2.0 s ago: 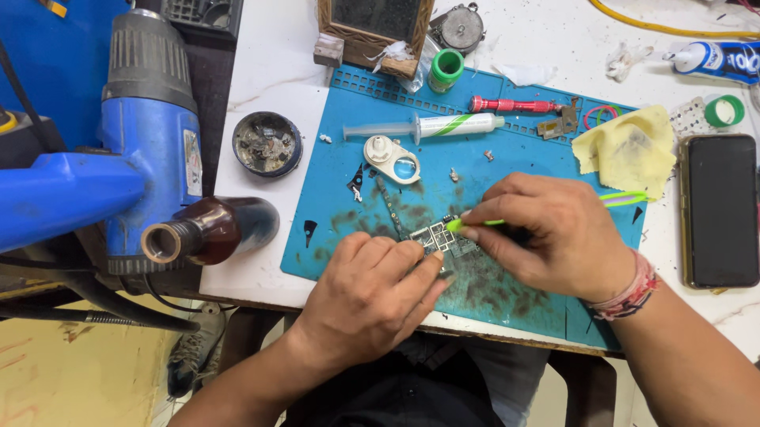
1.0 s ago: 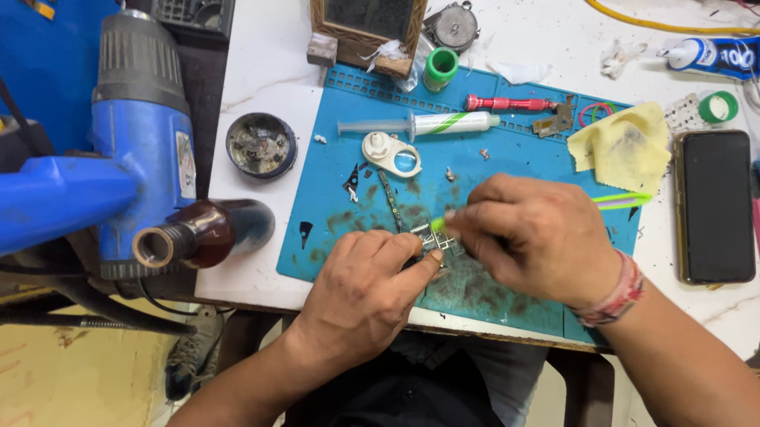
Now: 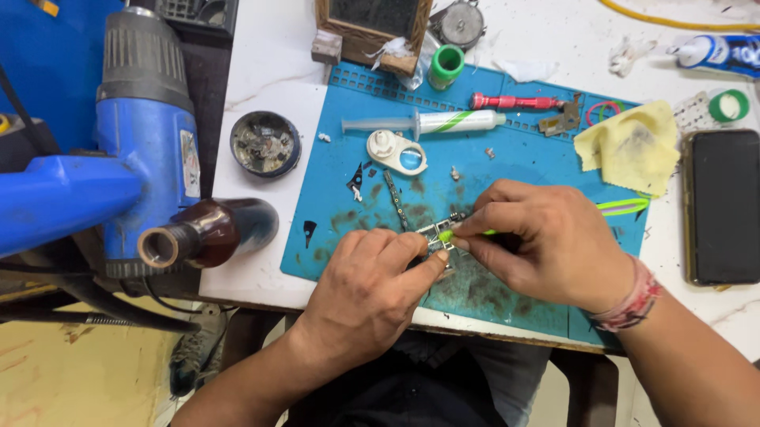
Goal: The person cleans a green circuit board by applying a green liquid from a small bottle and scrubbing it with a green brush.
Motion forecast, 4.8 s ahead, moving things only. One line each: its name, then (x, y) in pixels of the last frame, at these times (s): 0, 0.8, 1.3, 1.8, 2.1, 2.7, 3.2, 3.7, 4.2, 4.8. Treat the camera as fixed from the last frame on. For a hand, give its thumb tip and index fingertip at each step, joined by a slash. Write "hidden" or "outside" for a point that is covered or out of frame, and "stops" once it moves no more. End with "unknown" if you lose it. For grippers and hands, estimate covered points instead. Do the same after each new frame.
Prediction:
green toothbrush: (540, 221) (549, 221) (549, 225) (549, 218) (557, 217) (547, 222) (560, 214) (548, 221) (555, 219) (557, 209)
green circuit board: (433, 238) (435, 240) (433, 239) (436, 251) stops
left hand: (429, 279)/(442, 258) (432, 280)/(443, 257) (428, 279)/(441, 256) (441, 284)/(429, 227) stops
right hand: (465, 247)/(461, 235) (472, 248)/(469, 237) (478, 253)/(479, 238) (479, 246)/(476, 234) (483, 243)/(481, 230) (474, 252)/(469, 241) (483, 252)/(477, 243) (479, 257)/(472, 247) (483, 256)/(474, 246) (485, 254)/(472, 245)

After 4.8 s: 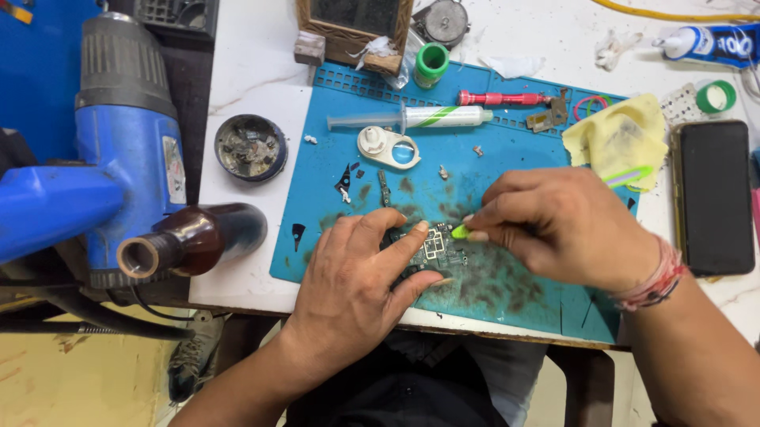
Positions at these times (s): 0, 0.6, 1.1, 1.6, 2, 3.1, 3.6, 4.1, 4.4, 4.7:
green toothbrush: (549, 203) (527, 226) (535, 220) (532, 224) (545, 224) (581, 195) (548, 216) (524, 232) (518, 234) (517, 234)
left hand: (436, 284)/(423, 228) (436, 285)/(422, 228) (434, 285)/(421, 228) (436, 286)/(422, 229) (437, 286)/(422, 229) (410, 267)/(452, 217) (436, 283)/(430, 202) (435, 285)/(427, 228) stops
right hand: (477, 250)/(463, 241) (481, 259)/(461, 249) (479, 254)/(461, 248) (476, 265)/(461, 259) (487, 271)/(469, 261) (509, 224)/(508, 210) (484, 256)/(477, 242) (466, 275)/(459, 263) (464, 272)/(455, 260) (463, 271)/(454, 259)

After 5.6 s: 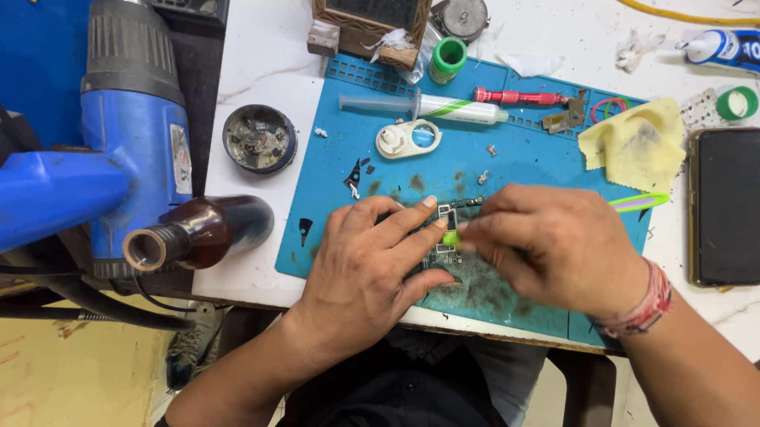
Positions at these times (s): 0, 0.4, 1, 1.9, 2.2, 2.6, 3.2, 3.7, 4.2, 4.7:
green toothbrush: (551, 219) (532, 230) (530, 227) (541, 219) (551, 211) (526, 218) (524, 223) (577, 206) (572, 214) (527, 217)
left hand: (446, 285)/(441, 223) (446, 285)/(439, 196) (447, 284)/(438, 195) (448, 286)/(440, 197) (450, 287)/(439, 198) (449, 287)/(439, 197) (449, 286)/(438, 199) (436, 269)/(447, 198) (434, 268)/(444, 200) (434, 266)/(449, 207)
right hand: (476, 257)/(467, 249) (465, 258)/(459, 246) (460, 262)/(451, 249) (465, 249)/(460, 234) (471, 245)/(467, 231) (464, 244)/(458, 228) (461, 247)/(454, 233) (501, 213)/(508, 198) (494, 241)/(496, 227) (479, 249)/(465, 242)

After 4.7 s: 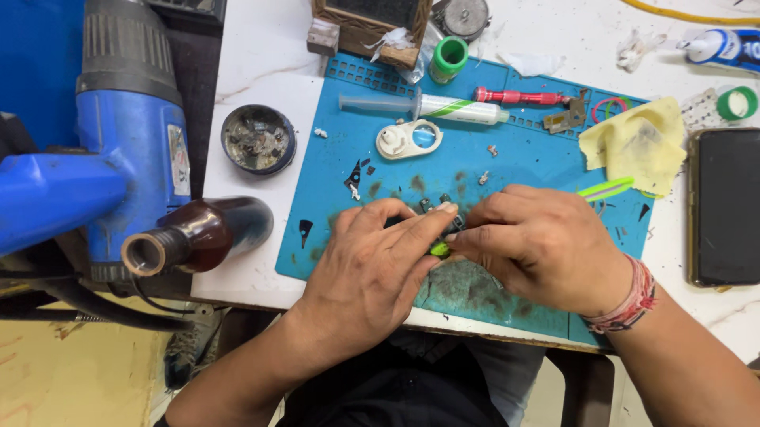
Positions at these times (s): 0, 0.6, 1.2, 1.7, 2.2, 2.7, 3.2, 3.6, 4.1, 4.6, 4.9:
green toothbrush: (530, 216) (530, 216) (536, 218) (602, 187) (556, 215) (557, 217) (549, 221) (534, 225) (546, 220) (562, 221) (558, 225)
left hand: (436, 266)/(450, 206) (420, 282)/(451, 209) (421, 282)/(450, 212) (421, 282)/(451, 214) (442, 274)/(439, 215) (438, 267)/(444, 222) (440, 269)/(443, 222) stops
right hand: (480, 248)/(467, 241) (486, 256)/(461, 249) (497, 253)/(475, 247) (522, 204)/(517, 188) (497, 243)/(491, 228) (492, 246)/(487, 232) (475, 251)/(471, 236) (471, 252)/(466, 238) (475, 248)/(472, 235) (484, 251)/(481, 238) (482, 256)/(477, 242)

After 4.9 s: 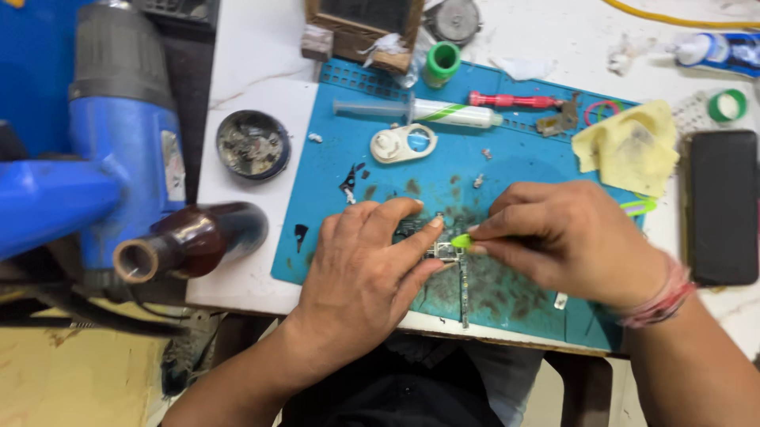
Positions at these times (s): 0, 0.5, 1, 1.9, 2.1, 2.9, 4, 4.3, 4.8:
green toothbrush: (551, 223) (570, 213) (546, 221) (538, 234) (536, 238) (552, 220) (533, 237) (546, 225) (553, 219)
left hand: (437, 271)/(438, 223) (423, 267)/(443, 211) (449, 292)/(428, 217) stops
right hand: (477, 255)/(471, 242) (498, 234)/(500, 218) (468, 250)/(469, 233) (461, 255)/(461, 244) (460, 256)/(464, 244) (464, 248)/(470, 234) (458, 257)/(461, 246) (461, 251)/(461, 240) (462, 242)/(466, 230)

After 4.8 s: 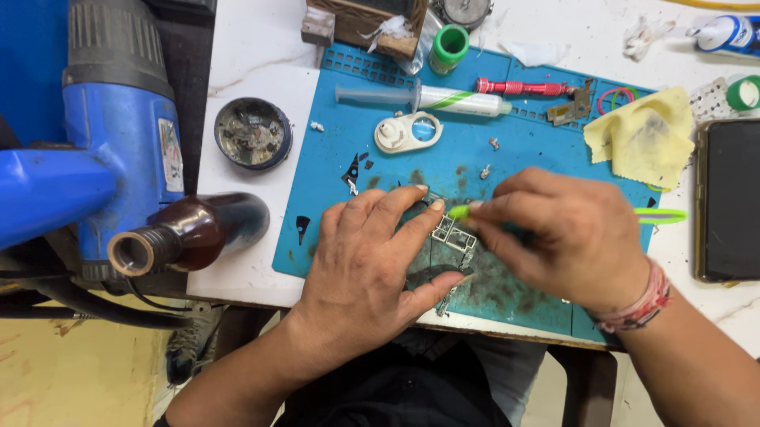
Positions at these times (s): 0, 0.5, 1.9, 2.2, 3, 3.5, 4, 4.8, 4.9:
green toothbrush: (564, 215) (591, 188) (556, 227) (542, 230) (575, 203) (583, 199) (569, 206) (557, 208) (560, 205)
left hand: (452, 286)/(436, 209) (461, 294)/(435, 203) (439, 266)/(438, 194) stops
right hand: (469, 238)/(473, 225) (524, 165)/(539, 151) (486, 258)/(480, 245) (472, 255)/(471, 240) (486, 209)/(491, 198) (481, 215)/(487, 203) (482, 216)/(485, 206) (479, 221)/(485, 210) (478, 216)/(484, 204)

